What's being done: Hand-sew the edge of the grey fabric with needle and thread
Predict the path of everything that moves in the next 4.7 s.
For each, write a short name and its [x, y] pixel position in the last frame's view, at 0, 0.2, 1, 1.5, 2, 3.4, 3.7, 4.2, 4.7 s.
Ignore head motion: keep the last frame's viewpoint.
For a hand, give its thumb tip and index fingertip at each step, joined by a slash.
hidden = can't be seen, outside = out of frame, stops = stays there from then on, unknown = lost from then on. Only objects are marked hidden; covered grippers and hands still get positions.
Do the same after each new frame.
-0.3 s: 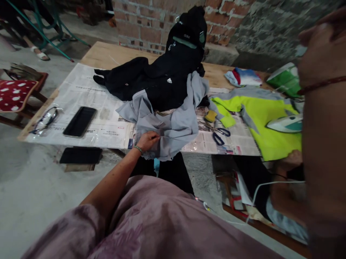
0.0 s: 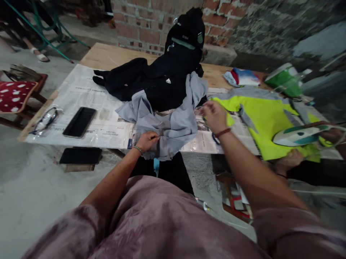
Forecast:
sewing needle with thread: [202, 109] [183, 126] [186, 128] [187, 127] [189, 124] stops
left hand: [159, 138]/[159, 140] [159, 138]/[159, 140] [159, 151]/[160, 146] [143, 135]/[144, 134] [142, 128]/[141, 124] [140, 139]/[143, 134] [144, 138]/[144, 132] [157, 138]/[156, 131] [161, 136]/[161, 136]
right hand: [206, 106]/[205, 105] [185, 126]/[184, 125] [187, 129]/[185, 127] [190, 127]/[187, 126] stops

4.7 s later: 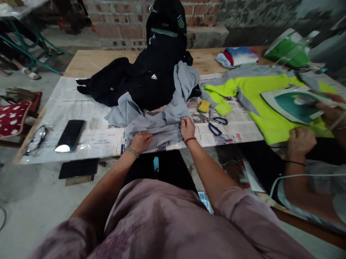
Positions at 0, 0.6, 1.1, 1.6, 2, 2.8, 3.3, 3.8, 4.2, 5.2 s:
sewing needle with thread: [182, 120] [175, 120] [155, 139] [156, 138] [156, 137] stops
right hand: [183, 121]/[181, 119] [177, 121]/[175, 119] [158, 141]/[155, 142] [158, 141]/[156, 140] [158, 140]/[156, 140] [158, 140]/[157, 140] [156, 140]/[155, 140] [156, 140]/[155, 139] [156, 141]/[157, 143] [129, 199]/[126, 190]

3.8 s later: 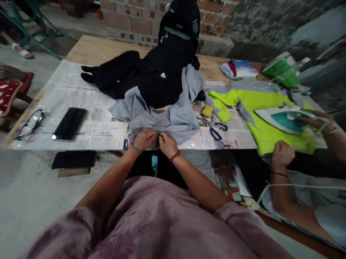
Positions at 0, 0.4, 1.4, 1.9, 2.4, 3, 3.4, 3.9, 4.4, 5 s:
right hand: [160, 137]/[159, 136] [160, 139]/[160, 141] [131, 194]/[126, 185] unknown

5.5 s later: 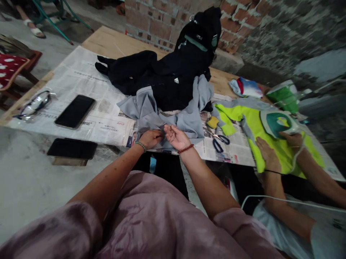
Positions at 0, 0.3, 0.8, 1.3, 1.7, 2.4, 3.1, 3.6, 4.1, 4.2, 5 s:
sewing needle with thread: [164, 129] [162, 128] [167, 125] [171, 123] [175, 121] [171, 128] [163, 132] [162, 134] stops
right hand: [168, 126]/[170, 127] [164, 128]/[162, 128] [224, 84]/[219, 88] [276, 47]/[270, 53] [178, 122]/[174, 121] [173, 129]/[170, 127] [168, 134]/[162, 134] [166, 136]/[161, 137] [164, 135]/[160, 136] [163, 135]/[160, 136] [161, 131]/[163, 131]

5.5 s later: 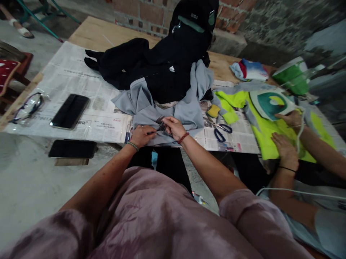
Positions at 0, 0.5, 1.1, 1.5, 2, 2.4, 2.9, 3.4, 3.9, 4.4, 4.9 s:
sewing needle with thread: [161, 123] [159, 127] [158, 129] [158, 129] [158, 128] [159, 127] [157, 130] [171, 138] [184, 126] [156, 131] [157, 133]
right hand: [161, 119]/[163, 121] [159, 123]/[161, 126] [157, 127]/[160, 130] [158, 127]/[159, 132] [159, 128]/[161, 130] [161, 127]/[160, 128] [166, 140]/[169, 128] [172, 138]/[172, 139] [184, 128]/[183, 125] [157, 133]/[156, 133] [158, 132]/[157, 134]

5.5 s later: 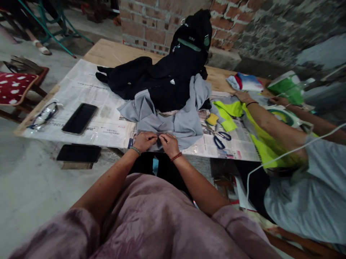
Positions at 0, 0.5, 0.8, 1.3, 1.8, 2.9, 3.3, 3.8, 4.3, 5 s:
sewing needle with thread: [158, 137] [161, 134] [160, 134] [158, 134] [184, 114] [238, 99] [161, 142] [160, 141] [159, 139] [159, 138]
right hand: [160, 137]/[158, 138] [164, 133]/[162, 137] [163, 133]/[162, 136] [164, 126]/[165, 129] [187, 115]/[185, 114] [253, 84]/[250, 84] [162, 144]/[160, 144] [161, 144]/[159, 145] [161, 143]/[158, 144] [160, 141]/[158, 144]

